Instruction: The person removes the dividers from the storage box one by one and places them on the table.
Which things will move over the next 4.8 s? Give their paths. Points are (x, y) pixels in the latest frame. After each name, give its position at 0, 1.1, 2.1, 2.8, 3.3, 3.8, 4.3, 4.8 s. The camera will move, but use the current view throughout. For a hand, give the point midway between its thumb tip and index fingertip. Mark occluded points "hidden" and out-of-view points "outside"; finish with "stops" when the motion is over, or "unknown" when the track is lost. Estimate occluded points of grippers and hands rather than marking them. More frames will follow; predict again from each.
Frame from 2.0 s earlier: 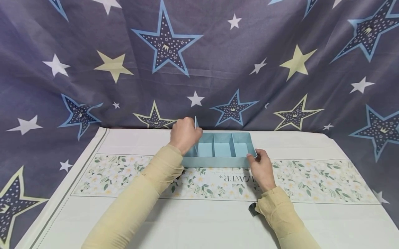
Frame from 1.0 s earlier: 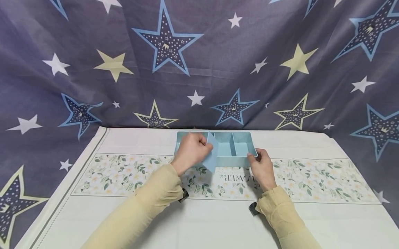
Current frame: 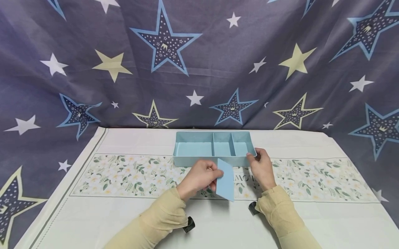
light blue plastic divider: (225, 180) (237, 189) (236, 189) stops
left hand: (215, 174) (228, 185) (226, 185) (222, 189) (221, 188) stops

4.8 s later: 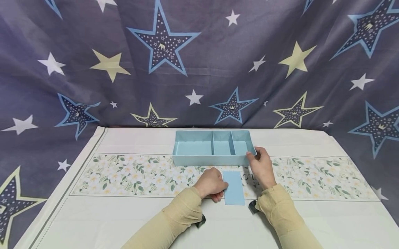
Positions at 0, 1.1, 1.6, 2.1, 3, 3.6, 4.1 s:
left hand: (218, 186) (220, 187) (222, 182) (222, 177) (219, 165) (215, 150) (211, 145)

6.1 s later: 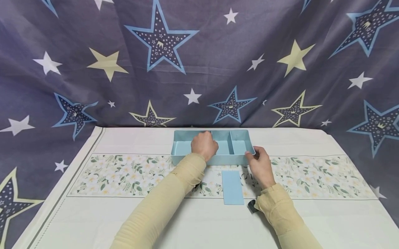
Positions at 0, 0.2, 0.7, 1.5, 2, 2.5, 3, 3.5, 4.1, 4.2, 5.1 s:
light blue plastic divider: (211, 140) (211, 140) (211, 140) (212, 140) (212, 139) (212, 137) (213, 135) (213, 134) (214, 131) (214, 130) (224, 153)
left hand: (206, 143) (206, 143) (207, 143) (206, 143) (206, 142) (206, 140) (206, 139) (207, 136) (209, 132) (209, 131) (216, 147)

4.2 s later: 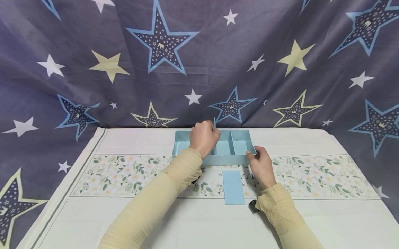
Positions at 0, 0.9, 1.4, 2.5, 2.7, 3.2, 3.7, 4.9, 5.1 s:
light blue plastic divider: (214, 130) (224, 153) (224, 167) (218, 186) (216, 186) (213, 187) stops
left hand: (209, 132) (216, 147) (216, 160) (209, 179) (208, 180) (204, 180) (204, 181) (198, 181) (198, 181)

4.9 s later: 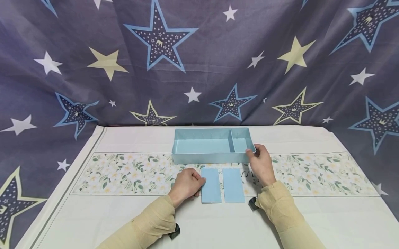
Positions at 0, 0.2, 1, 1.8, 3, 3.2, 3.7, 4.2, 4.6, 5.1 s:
left hand: (198, 179) (197, 179) (197, 179) (206, 173) (221, 152) (223, 148) (227, 142) stops

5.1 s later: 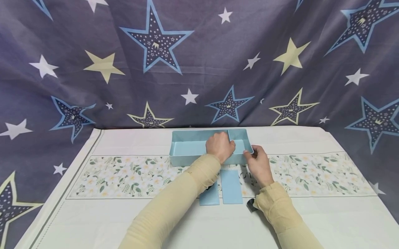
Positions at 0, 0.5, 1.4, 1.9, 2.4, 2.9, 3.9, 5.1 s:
light blue plastic divider: (228, 138) (229, 138) (229, 138) (229, 138) (230, 138) (229, 137) (230, 133) (225, 131)
left hand: (224, 143) (225, 143) (225, 144) (225, 144) (225, 143) (226, 143) (225, 139) (218, 132)

